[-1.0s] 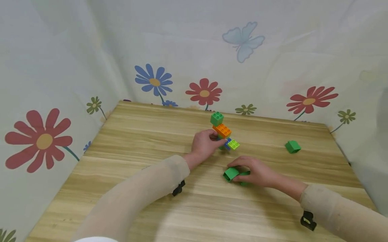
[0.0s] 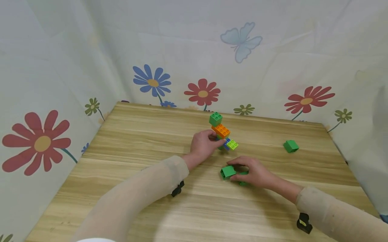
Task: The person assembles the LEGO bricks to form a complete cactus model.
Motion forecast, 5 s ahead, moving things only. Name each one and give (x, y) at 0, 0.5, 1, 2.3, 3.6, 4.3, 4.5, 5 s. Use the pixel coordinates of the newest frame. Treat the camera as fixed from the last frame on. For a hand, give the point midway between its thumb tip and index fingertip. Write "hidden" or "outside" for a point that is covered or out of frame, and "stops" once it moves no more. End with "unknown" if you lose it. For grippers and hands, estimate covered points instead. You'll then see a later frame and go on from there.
green square brick: (228, 172) (228, 171) (227, 169) (231, 165) (254, 163) stops
right hand: (224, 170) (223, 170) (222, 168) (227, 165) (247, 162) (243, 161) (244, 161) (248, 161)

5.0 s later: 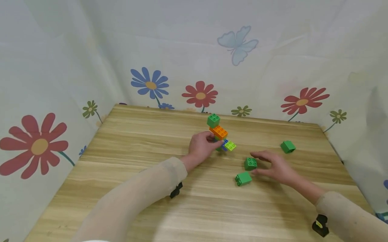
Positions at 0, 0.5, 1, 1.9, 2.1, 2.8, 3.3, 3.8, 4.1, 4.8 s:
green square brick: (250, 163) (250, 163) (249, 163) (242, 142) (239, 141) (233, 141) stops
right hand: (246, 161) (244, 161) (242, 161) (236, 141) (232, 139) (227, 140) stops

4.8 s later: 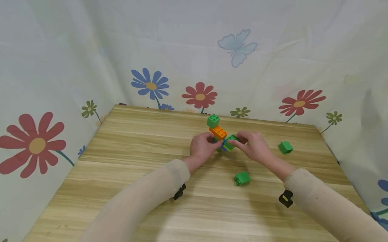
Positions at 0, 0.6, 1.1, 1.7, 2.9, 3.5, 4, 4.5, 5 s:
right hand: (227, 142) (227, 142) (227, 142) (227, 144) (227, 143) (226, 147) (234, 147) (236, 165) (234, 175)

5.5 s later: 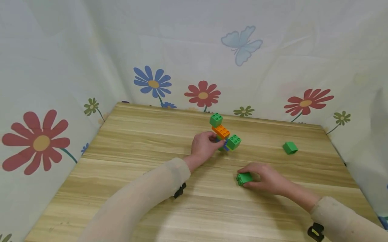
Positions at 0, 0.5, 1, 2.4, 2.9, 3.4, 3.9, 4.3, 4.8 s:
green square brick: (244, 178) (245, 170) (244, 164) (249, 156) (248, 156) (248, 156) (251, 138) (241, 127) (230, 127)
right hand: (235, 177) (237, 169) (239, 162) (245, 156) (244, 151) (243, 151) (246, 134) (236, 123) (226, 123)

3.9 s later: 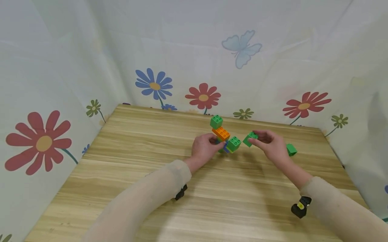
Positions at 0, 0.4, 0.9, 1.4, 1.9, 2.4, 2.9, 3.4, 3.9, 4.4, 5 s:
green square brick: (250, 139) (241, 128) (230, 129) (227, 129) stops
right hand: (246, 135) (236, 124) (226, 125) (222, 127) (221, 130) (221, 131) (221, 131) (239, 128) (262, 134) (276, 139) (283, 144)

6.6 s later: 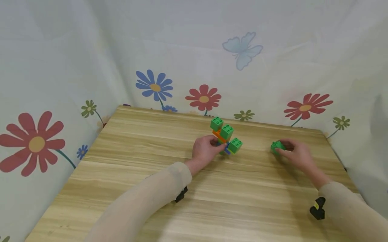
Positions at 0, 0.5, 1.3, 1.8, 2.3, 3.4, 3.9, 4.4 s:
green square brick: (278, 148) (263, 143) (256, 152) (258, 153) (257, 153) (242, 125) (231, 124) (229, 123)
right hand: (271, 144) (259, 141) (252, 150) (254, 151) (252, 148) (238, 121) (227, 122) (225, 124)

